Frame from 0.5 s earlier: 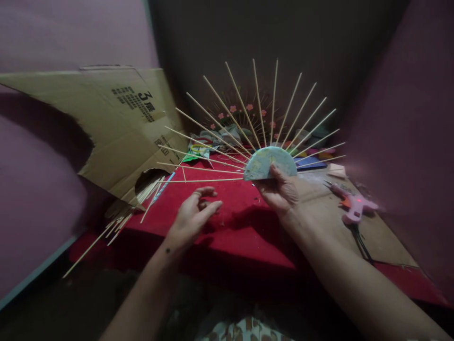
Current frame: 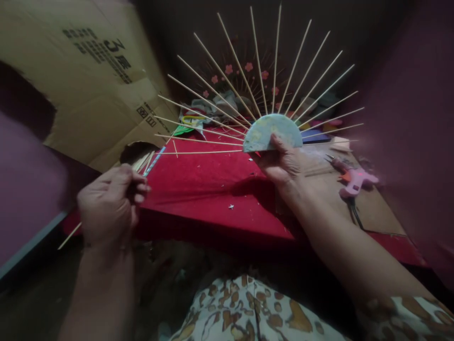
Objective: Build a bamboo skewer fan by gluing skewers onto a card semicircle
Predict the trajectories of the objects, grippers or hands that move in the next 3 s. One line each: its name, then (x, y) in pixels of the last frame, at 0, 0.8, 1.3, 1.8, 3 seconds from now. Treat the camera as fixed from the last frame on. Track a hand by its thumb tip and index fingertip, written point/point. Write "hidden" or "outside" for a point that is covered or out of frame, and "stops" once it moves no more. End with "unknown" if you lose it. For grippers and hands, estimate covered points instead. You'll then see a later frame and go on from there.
bamboo skewer fan on a blue card semicircle: (270, 127) (291, 102) (293, 110) (291, 108) (240, 124)
left hand: (144, 170)/(149, 179) (190, 193)/(195, 187) (253, 186)/(263, 176) unknown
right hand: (270, 132)/(273, 128) (293, 112)/(296, 110) (291, 120)/(295, 117) (291, 116)/(293, 111) (262, 123)/(258, 120)

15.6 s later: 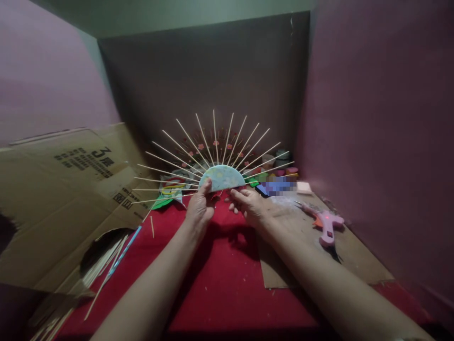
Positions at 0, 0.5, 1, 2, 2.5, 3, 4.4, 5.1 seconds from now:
bamboo skewer fan on a blue card semicircle: (221, 174) (211, 169) (227, 184) (230, 177) (240, 179) (234, 184) (235, 186) (236, 189)
left hand: (214, 178)/(212, 179) (201, 173)/(200, 174) (213, 182)/(216, 174) (223, 185)/(223, 183) (211, 288)/(216, 267) (123, 317)/(103, 332) (127, 292)/(109, 307) (234, 225)/(234, 233)
right hand: (232, 192)/(229, 195) (220, 240)/(211, 231) (241, 181)/(240, 180) (239, 185)/(236, 185) (246, 186)/(249, 185) (240, 192)/(242, 190) (245, 195)/(246, 191) (245, 196)/(245, 191)

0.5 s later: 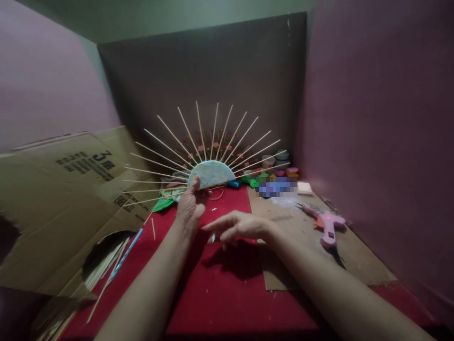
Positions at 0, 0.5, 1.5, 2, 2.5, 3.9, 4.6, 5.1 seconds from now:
bamboo skewer fan on a blue card semicircle: (211, 170) (226, 185) (229, 178) (240, 180) (233, 185) (235, 188) (235, 190) (235, 183)
left hand: (200, 174)/(199, 176) (213, 184)/(215, 176) (222, 186)/(222, 185) (211, 290)/(216, 268) (123, 320)/(104, 336) (127, 296)/(110, 310) (233, 226)/(234, 235) (181, 285)/(172, 293)
right hand: (220, 242)/(211, 233) (240, 182)/(239, 181) (238, 186)/(235, 186) (246, 187)/(248, 185) (240, 193)/(242, 191) (244, 196)/(246, 192) (244, 197)/(245, 192) (245, 193)/(246, 190)

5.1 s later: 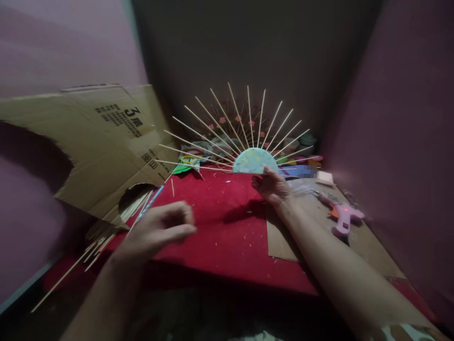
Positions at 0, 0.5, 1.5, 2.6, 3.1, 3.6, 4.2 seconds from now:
bamboo skewer fan on a blue card semicircle: (254, 157) (260, 154) (259, 157) (251, 165) (252, 165) (252, 165) (243, 167)
left hand: (198, 230)/(190, 234) (253, 206)/(253, 209) (231, 189)/(227, 191) (177, 232)/(171, 245) (220, 231)/(218, 224) (206, 238)/(196, 240) (210, 212)/(203, 198)
right hand: (263, 168)/(264, 166) (268, 164)/(268, 163) (267, 168)/(268, 165) (259, 175)/(259, 171) (260, 174)/(260, 170) (259, 175)/(260, 170) (254, 175)/(250, 171)

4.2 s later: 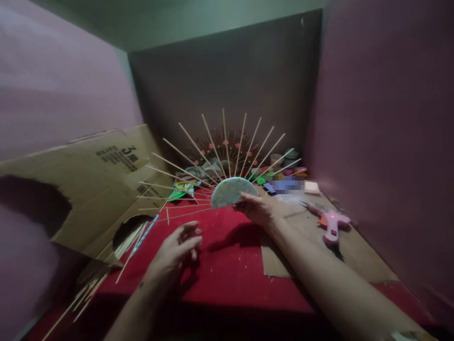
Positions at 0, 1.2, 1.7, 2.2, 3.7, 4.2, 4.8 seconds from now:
bamboo skewer fan on a blue card semicircle: (233, 188) (240, 187) stops
right hand: (243, 194)/(240, 191) (237, 193)/(236, 191) (239, 191)/(240, 191) (241, 188)/(240, 191) (237, 192)/(236, 194) (232, 201)/(235, 197) (231, 200)/(233, 193)

